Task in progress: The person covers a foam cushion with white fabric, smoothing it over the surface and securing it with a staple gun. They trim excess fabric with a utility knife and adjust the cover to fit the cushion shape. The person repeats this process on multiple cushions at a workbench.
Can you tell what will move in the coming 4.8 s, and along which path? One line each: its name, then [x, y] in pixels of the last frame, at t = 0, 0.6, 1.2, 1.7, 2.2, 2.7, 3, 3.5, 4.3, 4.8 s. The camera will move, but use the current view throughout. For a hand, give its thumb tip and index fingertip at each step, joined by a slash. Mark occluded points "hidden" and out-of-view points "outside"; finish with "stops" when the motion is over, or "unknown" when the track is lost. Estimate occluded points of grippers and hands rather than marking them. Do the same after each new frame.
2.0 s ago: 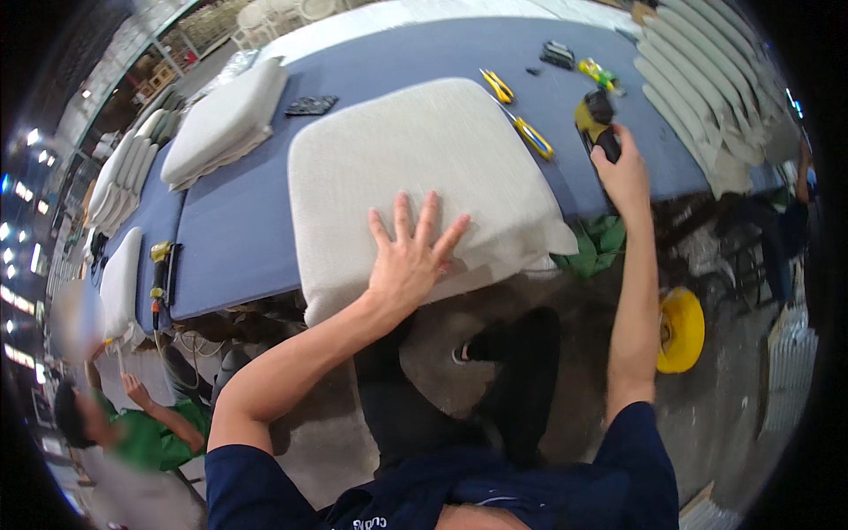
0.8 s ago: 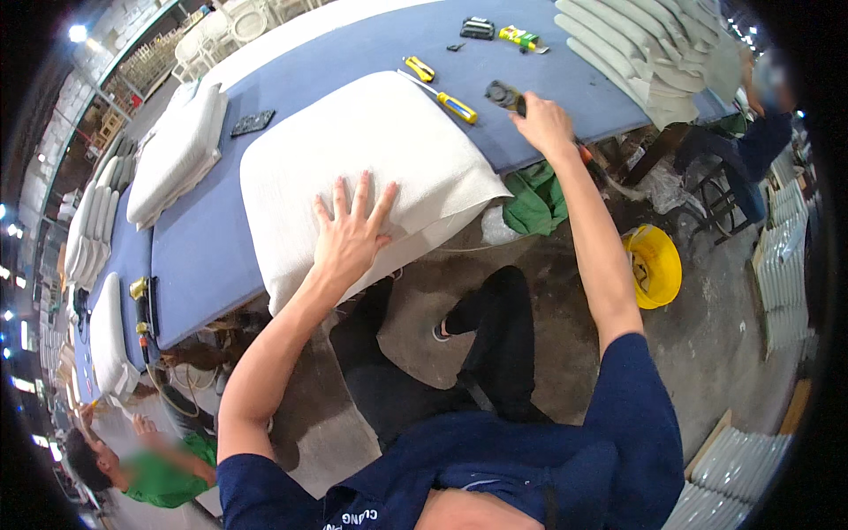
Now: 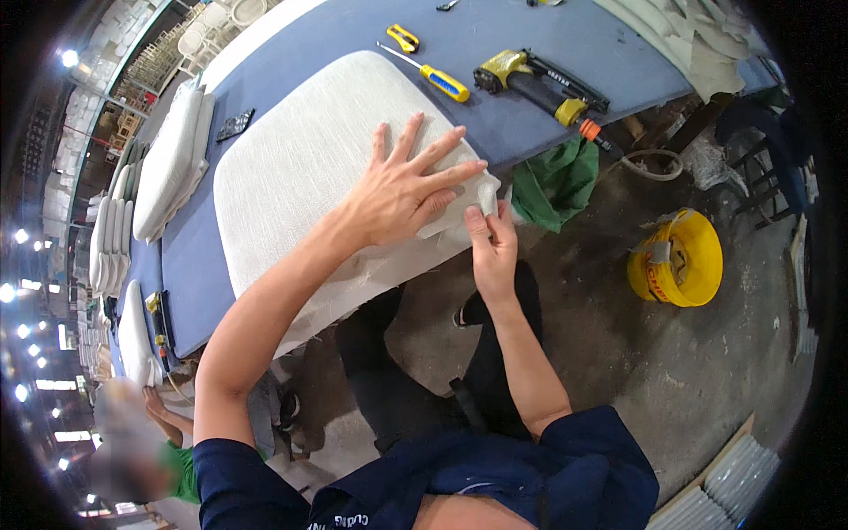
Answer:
yellow and black pneumatic staple gun: [541, 87] [541, 87] [541, 87] [541, 87] [541, 87] [541, 87] [541, 87] [541, 87] [537, 167] [458, 273]
white fabric-covered seat cushion: [342, 185] [335, 186] [345, 190] [369, 186] [361, 190] [362, 192] [364, 190] [361, 179] [353, 188] [353, 188]
left hand: [450, 193]/[478, 166] [452, 201]/[479, 164] [301, 39]/[309, 33] [363, 43]/[377, 43] [365, 67]/[363, 53] [336, 70]/[337, 69] [377, 95]/[384, 72] [425, 234]/[447, 177] [431, 209]/[446, 155] [411, 214]/[445, 158]
right hand: [471, 212]/[458, 215] [444, 226]/[446, 244] [453, 243]/[454, 256] [455, 245]/[452, 260] [460, 242]/[461, 254] [439, 244]/[437, 266] [437, 244]/[439, 267] [434, 235]/[431, 264] [505, 201]/[515, 173] [439, 278]/[447, 261]

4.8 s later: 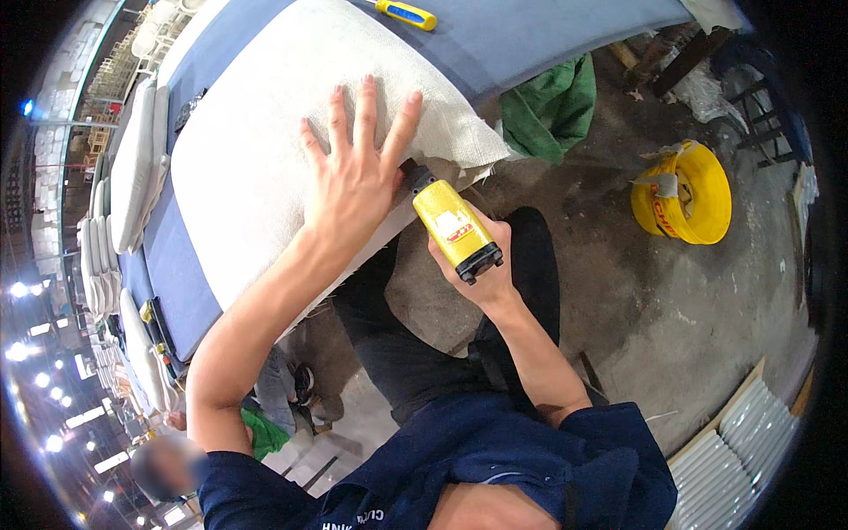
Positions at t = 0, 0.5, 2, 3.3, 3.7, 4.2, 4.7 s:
yellow and black pneumatic staple gun: [450, 225] outside outside stops
white fabric-covered seat cushion: [318, 146] [298, 147] [303, 150] [328, 128] [324, 127] [345, 114] [354, 118]
left hand: [387, 165]/[417, 94] [429, 125]/[419, 61] [289, 318]/[301, 312] [203, 54]/[217, 53] [189, 80]/[201, 71] [197, 112]/[207, 101] [226, 63]/[239, 63]
right hand: [429, 234]/[436, 214] [509, 6]/outside [328, 258]/[338, 283] [348, 251]/[359, 277] [357, 245]/[366, 272] [357, 244]/[374, 271] [371, 242]/[385, 270]

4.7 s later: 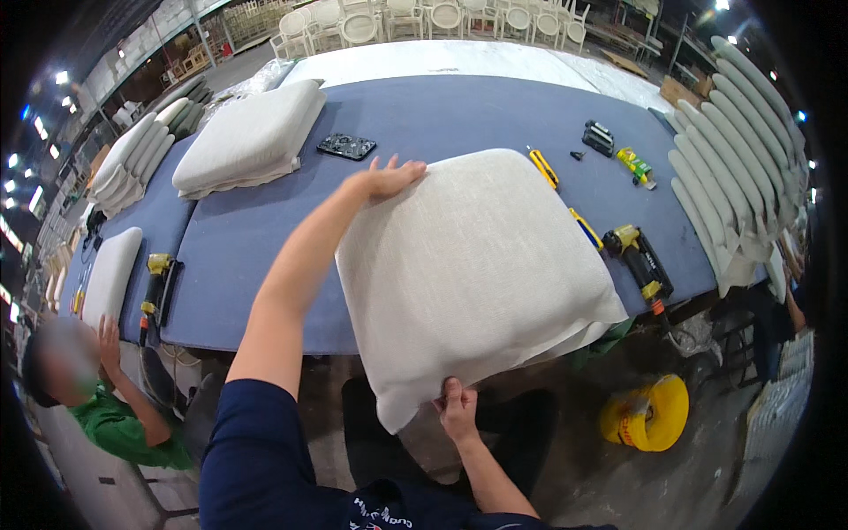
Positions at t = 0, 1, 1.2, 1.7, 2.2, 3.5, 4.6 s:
yellow and black pneumatic staple gun: [639, 262] [639, 262] [639, 262] [634, 256] [655, 287] [636, 234] [631, 237]
white fabric-covered seat cushion: [474, 276] [447, 265] [446, 269] [439, 270] stops
left hand: [409, 146]/[402, 148] [457, 338]/[470, 302] [447, 357]/[475, 324] [437, 365]/[477, 330] [430, 358]/[477, 328] [400, 384]/[424, 351] [496, 434]/[508, 410]
right hand: [446, 378]/[442, 403] [446, 369]/[437, 393] [442, 373]/[434, 397] [624, 277]/[646, 253] [646, 302]/[638, 298] [632, 255]/[632, 248] [582, 404]/[587, 395]

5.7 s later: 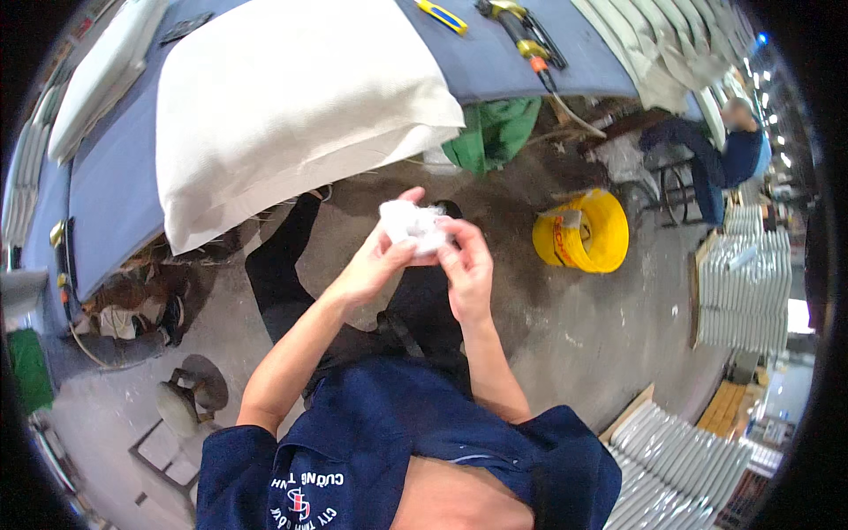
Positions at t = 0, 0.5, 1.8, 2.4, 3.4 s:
white fabric-covered seat cushion: [302, 113] [302, 113] [302, 113] [302, 113] [298, 91]
yellow and blue screwdriver: [439, 15] [428, 8] [387, 237] [381, 184] [335, 242]
wad of white fiber stuffing: [415, 227] [308, 303] [340, 226] [322, 165] [294, 245]
left hand: [404, 238]/[414, 208] [288, 282]/[322, 266] [245, 288]/[225, 257] [211, 306]/[216, 301] [195, 233]/[171, 212]
right hand: [452, 240]/[453, 226] [432, 15]/outside [346, 236]/[351, 227] [339, 167]/[344, 172] [303, 249]/[293, 222]

